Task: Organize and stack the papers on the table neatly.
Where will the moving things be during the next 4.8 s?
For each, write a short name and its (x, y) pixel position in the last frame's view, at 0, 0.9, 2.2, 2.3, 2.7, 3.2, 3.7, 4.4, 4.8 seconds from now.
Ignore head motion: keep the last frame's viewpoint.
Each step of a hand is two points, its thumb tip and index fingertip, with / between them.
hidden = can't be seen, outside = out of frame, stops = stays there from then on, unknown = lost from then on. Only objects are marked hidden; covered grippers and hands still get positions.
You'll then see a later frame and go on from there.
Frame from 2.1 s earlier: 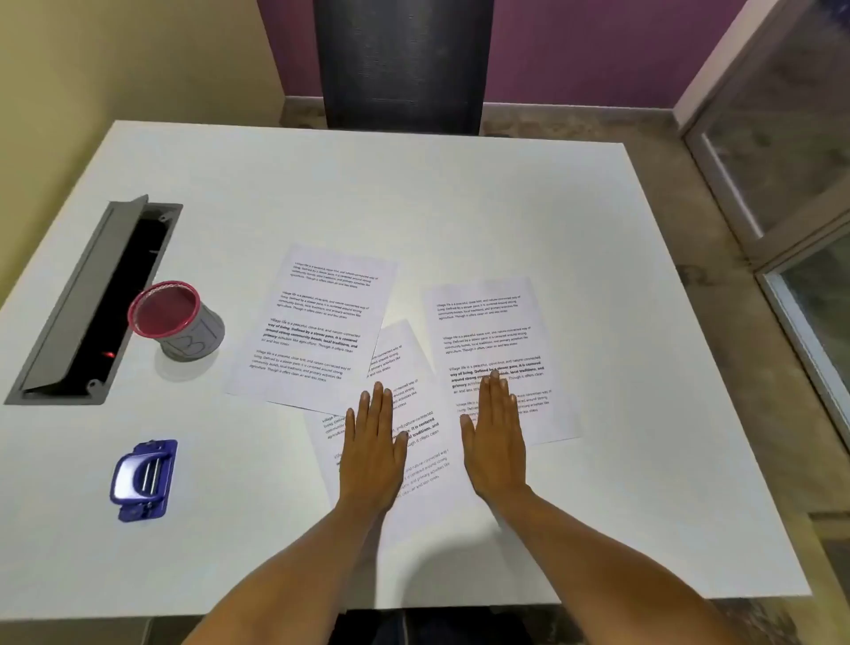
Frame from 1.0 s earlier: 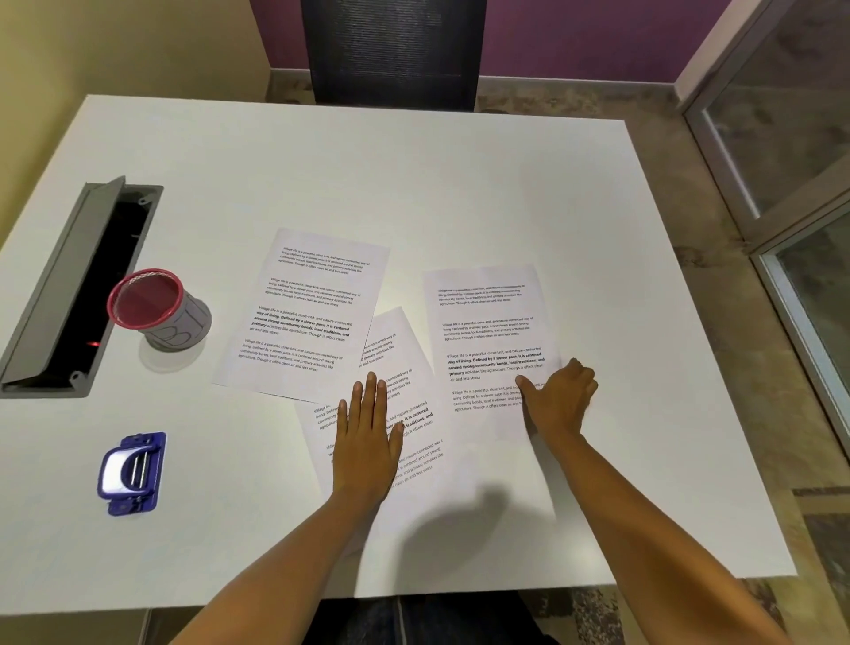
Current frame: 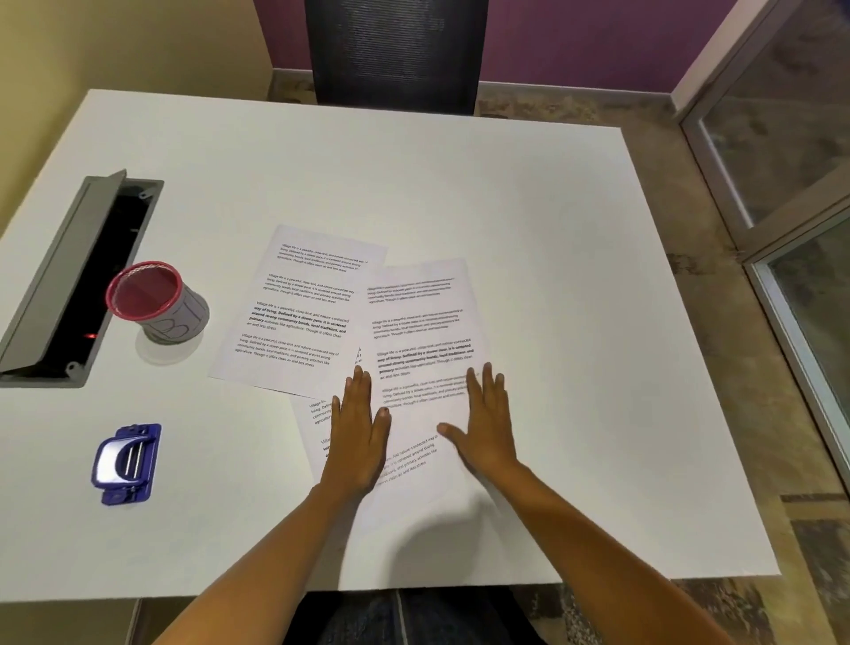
printed paper sheet: (424, 340) (382, 372) (402, 379) (418, 372) (486, 284) (396, 323) (369, 326) (368, 329) (368, 337)
printed paper sheet: (398, 443) (367, 483) (384, 500) (411, 493) (437, 415) (357, 421) (342, 427) (336, 434) (356, 448)
printed paper sheet: (301, 310) (301, 310) (301, 310) (301, 310) (301, 310) (282, 344) (274, 341) hidden hidden
left hand: (380, 409)/(363, 372) (345, 427)/(309, 393) (328, 419)/(299, 391) (327, 420)/(298, 392) (339, 433)/(313, 404) (238, 408)/(260, 393) (299, 384)/(263, 373) (322, 406)/(284, 379) (329, 421)/(298, 393)
right hand: (436, 422)/(474, 368) (409, 436)/(462, 395) (460, 418)/(461, 415) (485, 402)/(487, 399) (544, 347)/(539, 346) (442, 359)/(442, 353) (409, 374)/(417, 365) (387, 378)/(395, 371) (392, 383)/(398, 376)

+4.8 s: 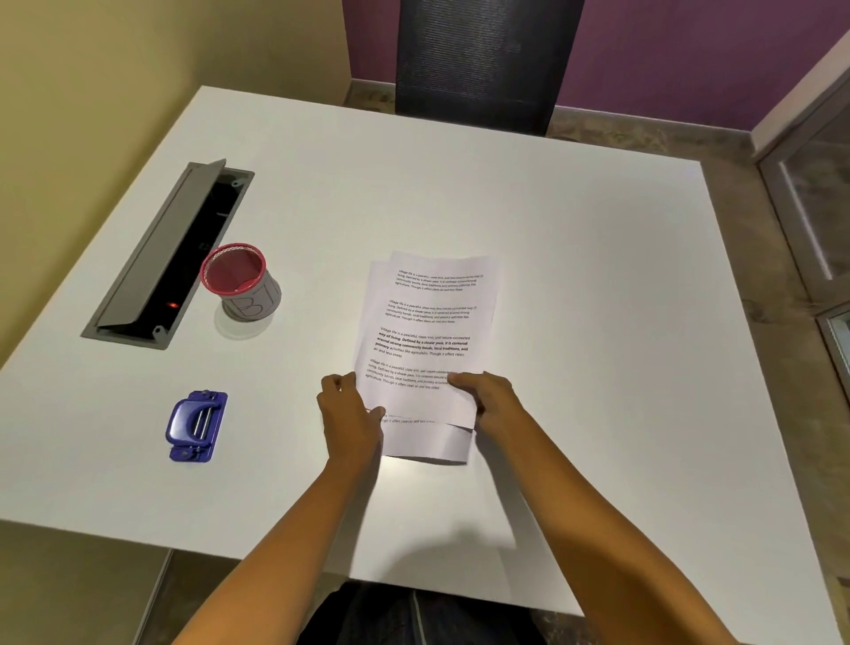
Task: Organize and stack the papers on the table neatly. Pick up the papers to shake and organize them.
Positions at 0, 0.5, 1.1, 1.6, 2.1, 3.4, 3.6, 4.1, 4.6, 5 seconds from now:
printed paper sheet: (428, 339) (455, 341) (473, 373) (497, 283) (497, 326) (497, 332) (490, 319) (475, 301) (483, 341) (480, 337)
printed paper sheet: (425, 440) (449, 446) (456, 469) hidden hidden hidden hidden hidden hidden hidden
left hand: (381, 415)/(354, 383) (372, 379)/(365, 375) (416, 389)/(407, 378) (417, 327)/(412, 313) (422, 311)/(428, 303) (413, 328)/(425, 317) (415, 317)/(424, 306) (414, 345)/(418, 339) (362, 326)/(370, 314) (362, 329)/(371, 325)
right hand: (448, 387)/(453, 380) (506, 391)/(507, 375) (522, 412)/(524, 396) (544, 367)/(549, 352) (544, 357)/(561, 336) (548, 375)/(571, 362) (527, 383)/(559, 374) (538, 387)/(545, 371) (586, 369)/(585, 358) (576, 371)/(578, 360)

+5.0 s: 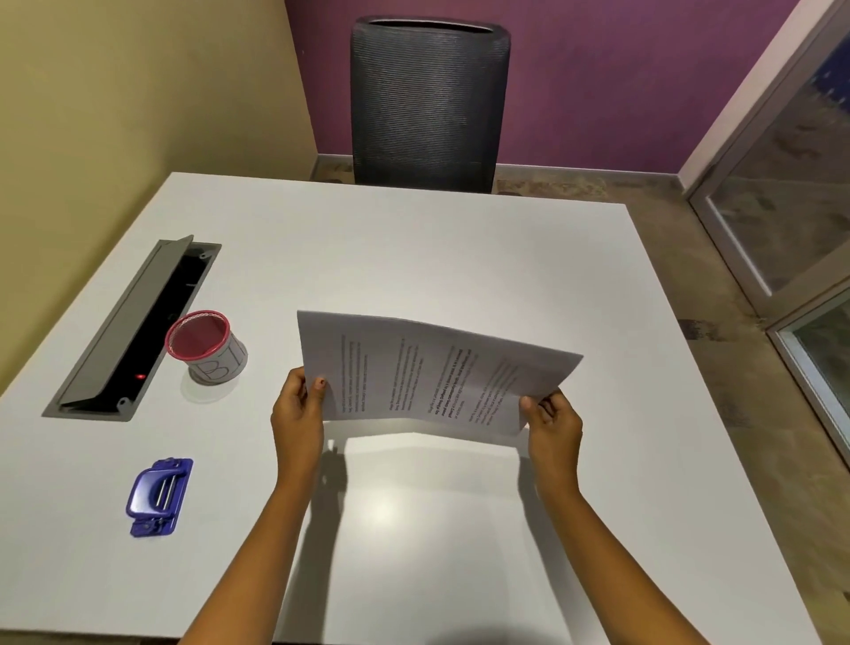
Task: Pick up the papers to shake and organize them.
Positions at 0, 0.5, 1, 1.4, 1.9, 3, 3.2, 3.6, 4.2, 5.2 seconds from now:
printed paper sheet: (432, 376) (444, 389) (444, 394) (444, 394) (446, 391) (452, 347) (451, 359) (446, 351) (443, 379) (451, 386)
left hand: (320, 379)/(328, 375) (342, 395)/(349, 385) (348, 405)/(356, 390) (348, 408)/(355, 392) (356, 411)/(361, 399) (335, 396)/(331, 377) (358, 391)/(362, 367) (374, 378)/(376, 359) (376, 397)/(380, 380) (381, 413)/(385, 403)
right hand: (525, 400)/(524, 389) (523, 414)/(528, 394) (521, 421)/(527, 397) (520, 423)/(527, 402) (518, 426)/(521, 412) (485, 397)/(486, 379) (495, 394)/(494, 383) (502, 385)/(510, 361) (503, 405)/(500, 388) (505, 419)/(504, 405)

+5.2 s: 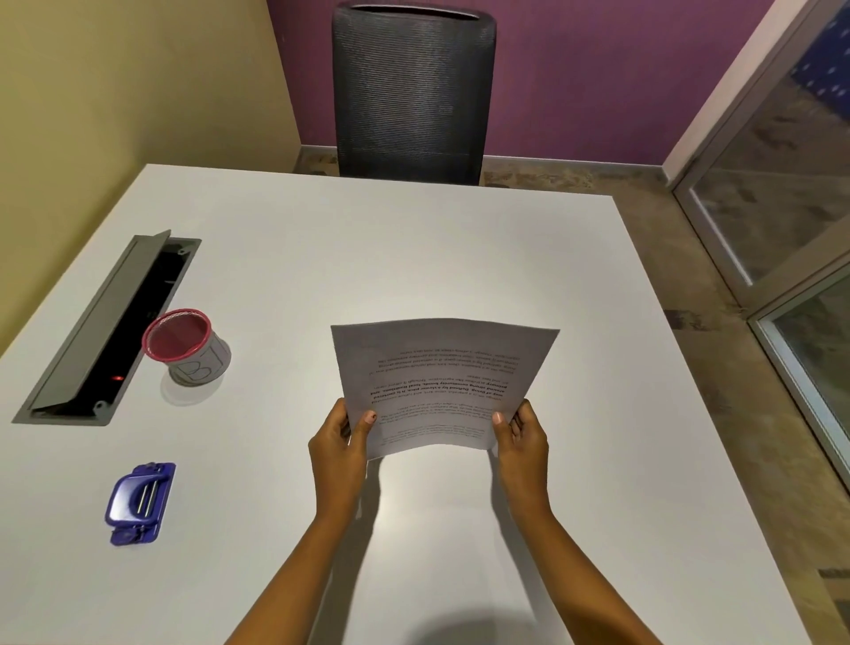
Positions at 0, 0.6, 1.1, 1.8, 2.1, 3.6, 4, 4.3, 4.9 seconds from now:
printed paper sheet: (441, 383) (384, 337) (404, 410) (421, 349) (423, 384) (423, 412) (434, 388) (430, 390) (424, 417)
left hand: (369, 412)/(373, 401) (362, 402)/(355, 382) (298, 397)/(319, 389) (317, 359)/(317, 352) (328, 395)/(327, 385) (323, 418)/(331, 412) (343, 434)/(350, 421) (353, 449)/(360, 439) (298, 481)/(299, 471)
right hand: (495, 415)/(494, 400) (467, 421)/(474, 406) (483, 421)/(486, 403) (516, 388)/(521, 375) (513, 403)/(515, 391) (536, 407)/(539, 396) (481, 428)/(486, 409) (475, 440)/(472, 447) (481, 439)/(476, 441)

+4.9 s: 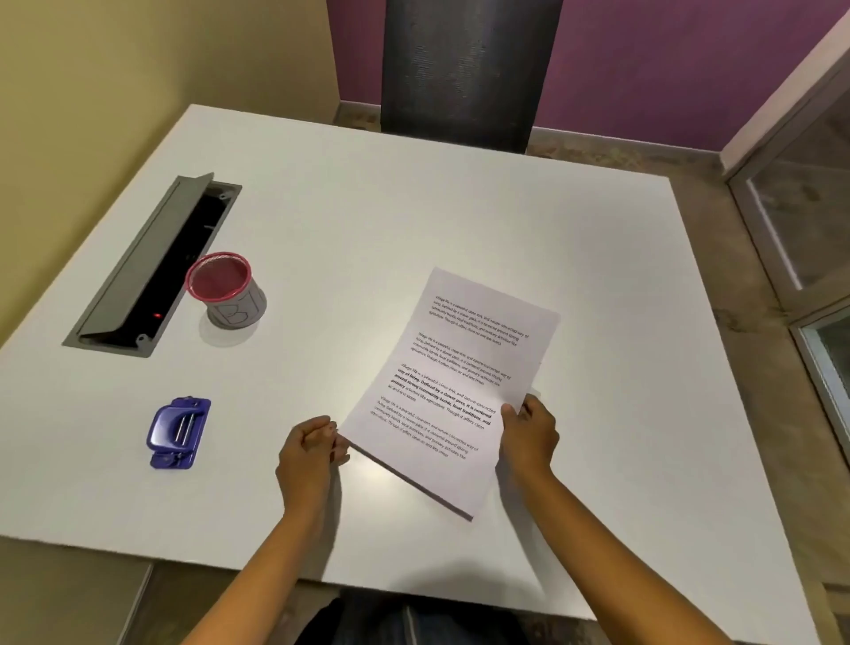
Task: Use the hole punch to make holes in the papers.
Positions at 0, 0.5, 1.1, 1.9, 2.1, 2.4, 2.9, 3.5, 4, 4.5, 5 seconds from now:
printed paper sheet: (454, 384) (438, 398) (439, 403) (450, 418) (450, 418) (444, 408) (430, 390) (416, 383) (410, 392) stops
blue hole punch: (178, 432) (178, 423) (201, 427) (345, 383) stops
left hand: (328, 431)/(330, 422) (179, 420)/(156, 405) (177, 424)/(185, 426) (332, 373)/(333, 383) (328, 375)/(331, 378) (328, 374)/(317, 368) (333, 378)/(327, 370) stops
right hand: (510, 412)/(505, 413) (496, 407)/(494, 409) (498, 410)/(495, 409) (508, 423)/(505, 421) (508, 423)/(505, 421) (501, 413)/(499, 412) (484, 391)/(482, 390) (471, 384)/(469, 383) (468, 393)/(466, 393) (468, 396)/(466, 395) (468, 400)/(465, 398)

